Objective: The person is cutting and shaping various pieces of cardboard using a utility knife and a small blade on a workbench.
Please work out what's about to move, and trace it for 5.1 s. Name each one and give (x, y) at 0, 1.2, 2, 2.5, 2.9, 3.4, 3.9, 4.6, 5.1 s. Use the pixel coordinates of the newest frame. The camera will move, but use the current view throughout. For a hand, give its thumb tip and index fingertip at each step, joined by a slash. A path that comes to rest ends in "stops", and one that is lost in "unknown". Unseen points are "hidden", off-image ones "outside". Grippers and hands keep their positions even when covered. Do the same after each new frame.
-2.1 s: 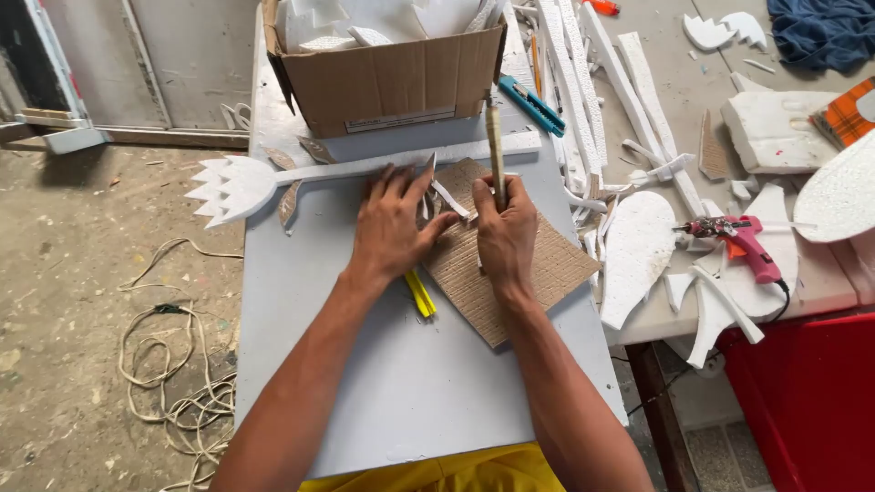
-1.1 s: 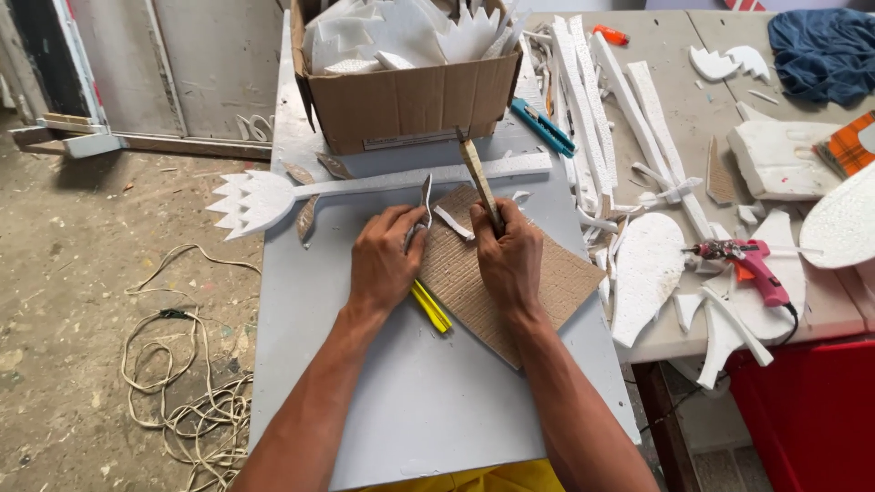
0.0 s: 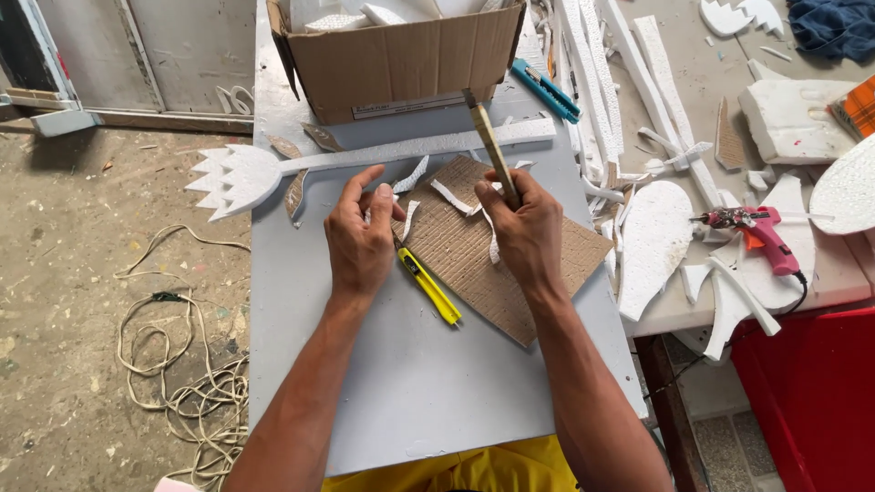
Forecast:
wooden-handled small blade: (491, 148) (521, 144) (495, 170) (514, 164) (528, 164) (522, 154) (560, 146) (546, 148) (538, 130)
small leaf-shaped cardboard and foam piece: (375, 200) (391, 179) hidden hidden hidden hidden hidden hidden hidden
bunch of white foam scraps: (458, 202) (492, 194) (488, 193) (498, 185) (507, 190) (514, 194) (532, 195) (492, 166) (666, 102)
left hand: (383, 188)/(387, 169) (406, 200)/(376, 163) (402, 204)/(407, 182) (388, 177)/(390, 173) (483, 197)/(490, 171) (529, 238)/(499, 170) (532, 266)/(522, 167) (483, 176)/(482, 148) (655, 107)/(649, 115)
right hand: (478, 185)/(484, 187) (515, 176)/(518, 178) (497, 199)/(508, 181) (506, 199)/(515, 179) (538, 209)/(537, 180) (520, 180)/(526, 171) (562, 169)/(559, 169) (550, 175)/(547, 173) (547, 193)/(543, 190)

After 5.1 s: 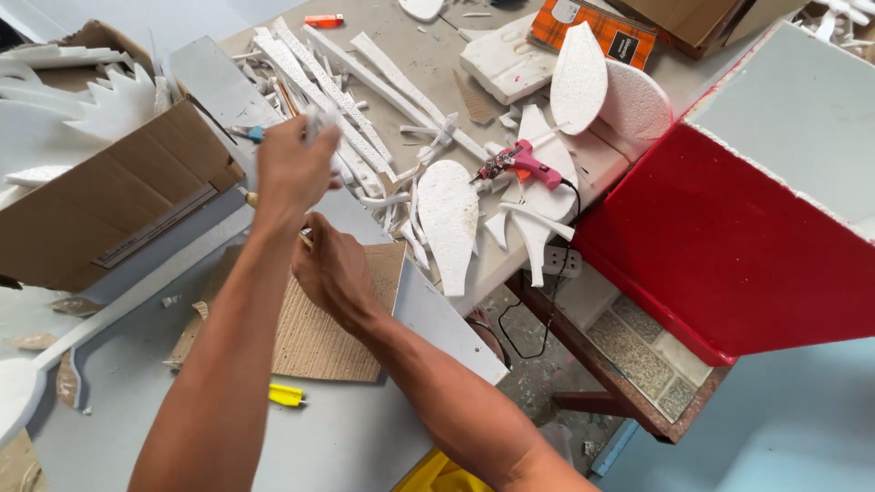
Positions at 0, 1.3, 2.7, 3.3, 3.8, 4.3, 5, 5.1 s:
corrugated cardboard sheet: (312, 328) (312, 328) (245, 292) (226, 279) (174, 280) (248, 327) (267, 369) (279, 376)
wooden-handled small blade: (253, 200) (184, 263) (3, 329) outside (70, 275) (108, 286) (139, 294) (163, 309)
left hand: (334, 130)/(337, 138) (199, 320)/(194, 308) (170, 323)/(139, 313) (182, 344)/(139, 304) (20, 364)/(32, 355) (46, 345)/(61, 349) (81, 336)/(101, 320) (87, 336)/(111, 318)
right hand: (299, 245)/(301, 242) (260, 258)/(260, 249) (230, 266)/(233, 243) (224, 287)/(217, 263) (278, 216)/(279, 195) (316, 267)/(318, 250) (310, 295)/(317, 277) (289, 295)/(297, 277)

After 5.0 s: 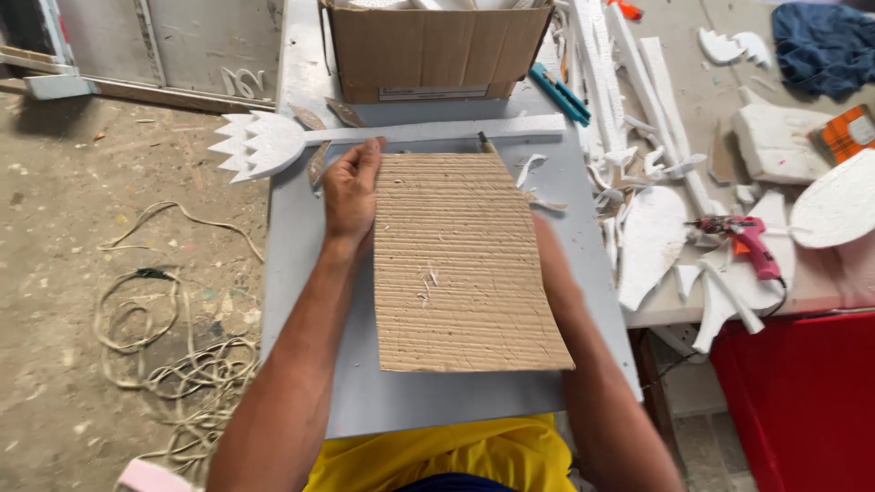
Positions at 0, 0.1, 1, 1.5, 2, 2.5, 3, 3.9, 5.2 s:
corrugated cardboard sheet: (462, 262) (463, 275) (467, 284) (468, 275) (469, 275) (468, 276) (462, 283) (409, 216) (460, 265)
yellow utility knife: hidden hidden (464, 175) (462, 175) (456, 184) (456, 184) (457, 182) (574, 148) (445, 171)
wooden-handled small blade: (488, 145) (522, 192) stops
left hand: (376, 144)/(386, 142) (377, 147)/(389, 145) (440, 211)/(436, 184) (442, 212)/(439, 188) (442, 208)/(441, 189) (434, 192)/(431, 188) (426, 187)/(428, 193) (341, 170)/(359, 173) (403, 176)/(411, 183)
right hand: (504, 228)/(516, 218) (499, 217)/(511, 207) (472, 188)/(467, 178) (471, 185)/(465, 180) (469, 191)/(462, 180) (473, 193)/(465, 177) (471, 194)/(465, 178) (590, 165)/(573, 165) (461, 190)/(451, 164)

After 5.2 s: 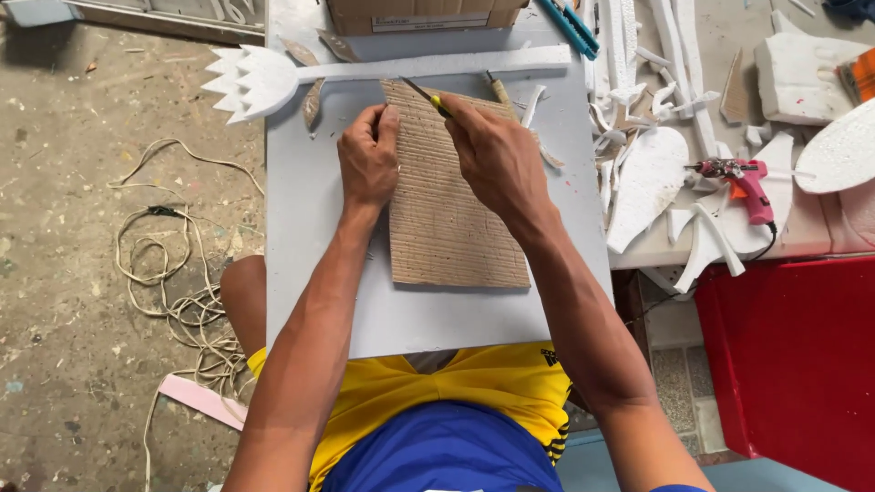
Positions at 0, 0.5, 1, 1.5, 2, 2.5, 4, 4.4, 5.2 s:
corrugated cardboard sheet: (448, 198) (440, 192) (442, 192) (447, 174) (449, 166) (451, 167) (434, 125) stops
yellow utility knife: (437, 102) (419, 100) (406, 107) (405, 127) (409, 148) (410, 167) (405, 149) (414, 173) (419, 202)
left hand: (393, 108)/(403, 115) (386, 104)/(393, 121) (387, 104)/(389, 123) (379, 105)/(384, 126) (378, 108)/(383, 127) (375, 106)/(380, 126) (363, 111)/(378, 135) stops
right hand: (449, 123)/(440, 95) (433, 115)/(427, 108) (415, 122)/(413, 109) (412, 147)/(413, 131) (415, 171)/(413, 148) (416, 191)/(414, 168) (416, 173)/(412, 153) (422, 200)/(420, 172) (428, 227)/(423, 204)

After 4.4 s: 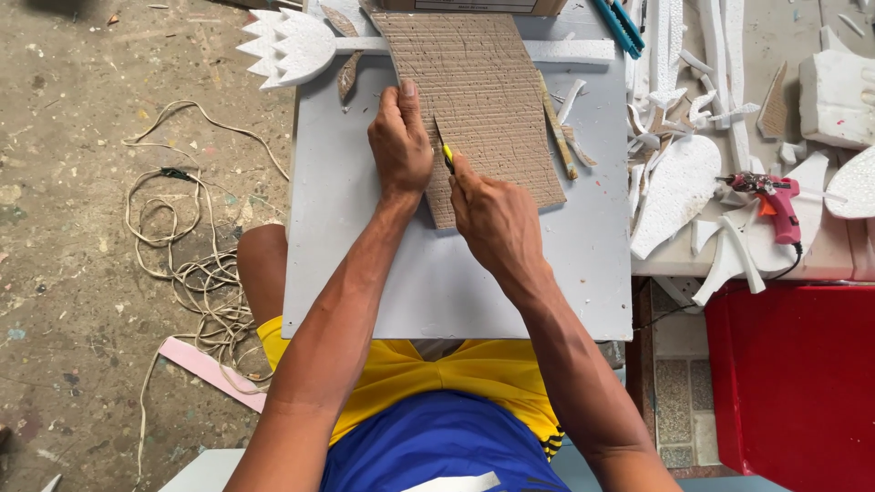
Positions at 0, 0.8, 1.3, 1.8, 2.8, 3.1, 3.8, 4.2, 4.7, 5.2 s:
corrugated cardboard sheet: (472, 112) (472, 113) (472, 114) (476, 117) (478, 117) (494, 133) (611, 138) (614, 137) (634, 145) (634, 145)
yellow utility knife: (448, 156) (451, 186) (456, 205) (464, 222) (542, 276) (586, 164) (685, 152) (662, 122) (510, 98) (470, 124)
left hand: (405, 86)/(413, 113) (404, 87)/(416, 113) (404, 86)/(416, 114) (407, 85)/(417, 114) (414, 78)/(419, 115) (439, 85)/(442, 73) (437, 105)/(445, 93) (450, 121)/(451, 104) (438, 123)/(444, 109) (436, 105)/(446, 116)
right hand: (454, 183)/(454, 155) (457, 212)/(454, 188) (465, 233)/(460, 203) (474, 252)/(468, 217) (562, 304)/(550, 280) (550, 171)/(582, 154) (650, 153)/(654, 182) (640, 142)/(645, 121) (506, 123)/(500, 107) (475, 147)/(475, 123)

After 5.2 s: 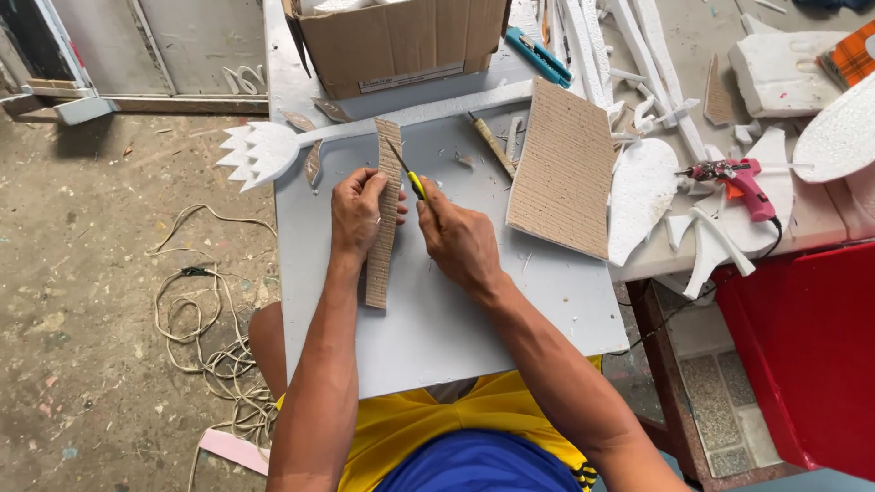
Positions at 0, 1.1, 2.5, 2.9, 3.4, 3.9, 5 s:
yellow utility knife: (416, 184) (411, 192) (421, 203) (425, 212) (459, 152) (452, 164) (422, 165)
long narrow cardboard strip: (384, 216) (390, 216) (393, 218) (392, 246) (390, 232) (392, 258) (392, 258)
short cardboard piece: hidden hidden hidden (407, 157) (433, 163) (429, 158) (407, 176)
left hand: (383, 175)/(396, 182) (386, 175)/(394, 184) (389, 179)/(397, 188) (389, 179)/(397, 187) (373, 169)/(362, 145) (401, 173)/(390, 154) (406, 171)/(399, 163)
right hand: (424, 203)/(421, 182) (426, 216)/(415, 193) (435, 228)/(427, 212) (436, 234)/(434, 228) (445, 179)/(460, 164) (446, 163)/(456, 192) (436, 183)/(427, 172)

